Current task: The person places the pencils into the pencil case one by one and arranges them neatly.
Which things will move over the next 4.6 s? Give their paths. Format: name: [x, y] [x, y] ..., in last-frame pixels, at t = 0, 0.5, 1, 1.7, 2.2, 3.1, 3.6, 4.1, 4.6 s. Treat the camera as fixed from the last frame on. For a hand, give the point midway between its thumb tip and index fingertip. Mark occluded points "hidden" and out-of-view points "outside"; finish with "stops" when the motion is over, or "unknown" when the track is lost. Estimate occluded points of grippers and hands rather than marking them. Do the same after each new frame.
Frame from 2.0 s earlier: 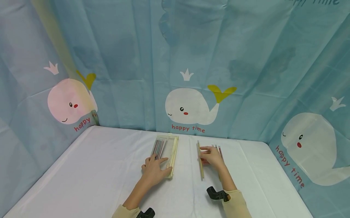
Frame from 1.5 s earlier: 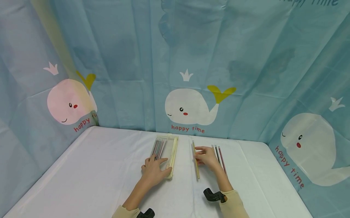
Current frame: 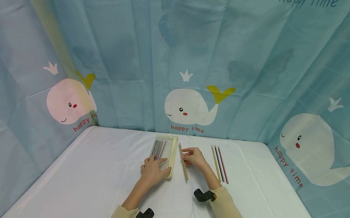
yellow pencil: [184, 161] [179, 160] [175, 159] [173, 159] [170, 159] hidden hidden hidden hidden
right hand: [178, 156] [174, 155] [170, 153] [169, 151] [169, 151] [178, 152] [185, 152] [194, 150] [202, 149]

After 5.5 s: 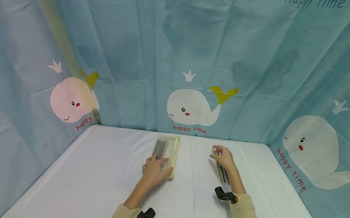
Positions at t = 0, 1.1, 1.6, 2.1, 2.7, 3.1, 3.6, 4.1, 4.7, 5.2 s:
yellow pencil: [218, 165] [211, 164] [210, 164] [208, 163] [204, 162] [202, 162] [199, 162] [193, 162] [187, 162] [182, 161]
right hand: [209, 152] [207, 158] [206, 157] [205, 156] [201, 155] [198, 155] [194, 154] [188, 156] [182, 156] [177, 154]

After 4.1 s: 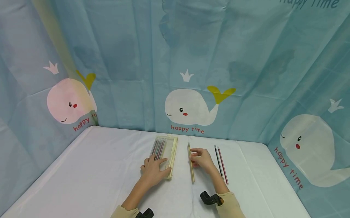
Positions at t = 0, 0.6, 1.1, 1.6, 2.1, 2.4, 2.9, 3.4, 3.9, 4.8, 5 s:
yellow pencil: [191, 162] [185, 162] [181, 161] [176, 161] [174, 160] [173, 160] [169, 158] [162, 157] stops
right hand: [186, 156] [180, 156] [176, 154] [171, 153] [170, 152] [169, 151] [169, 151] [174, 153] [181, 153] [190, 152] [193, 151]

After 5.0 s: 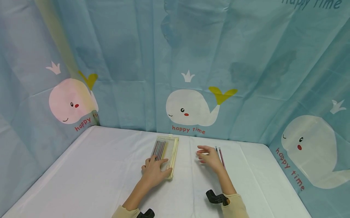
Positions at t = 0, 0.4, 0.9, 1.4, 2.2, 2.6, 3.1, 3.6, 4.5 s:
dark green pencil: [220, 165] [220, 165] [220, 165] [220, 165] [216, 164] [213, 164] stops
right hand: [194, 152] [200, 151] [210, 150] [214, 152] [211, 157] stops

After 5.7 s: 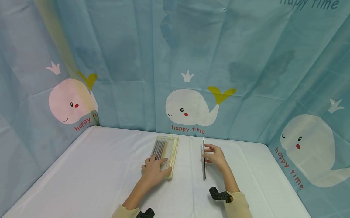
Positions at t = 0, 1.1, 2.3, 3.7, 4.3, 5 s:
dark green pencil: [204, 159] [191, 161] [182, 161] [174, 159] [169, 159] [166, 158]
right hand: [200, 152] [188, 154] [178, 155] [169, 151] [168, 151] [178, 152]

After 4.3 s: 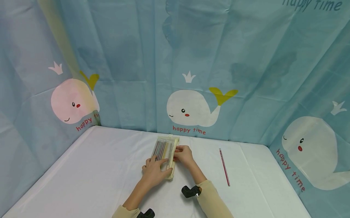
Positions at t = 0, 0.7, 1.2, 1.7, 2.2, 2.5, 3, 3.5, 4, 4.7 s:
right hand: [169, 152] [179, 152] [188, 153] [195, 153] [200, 154] [201, 153] [208, 152] [218, 152] [220, 156] [220, 162]

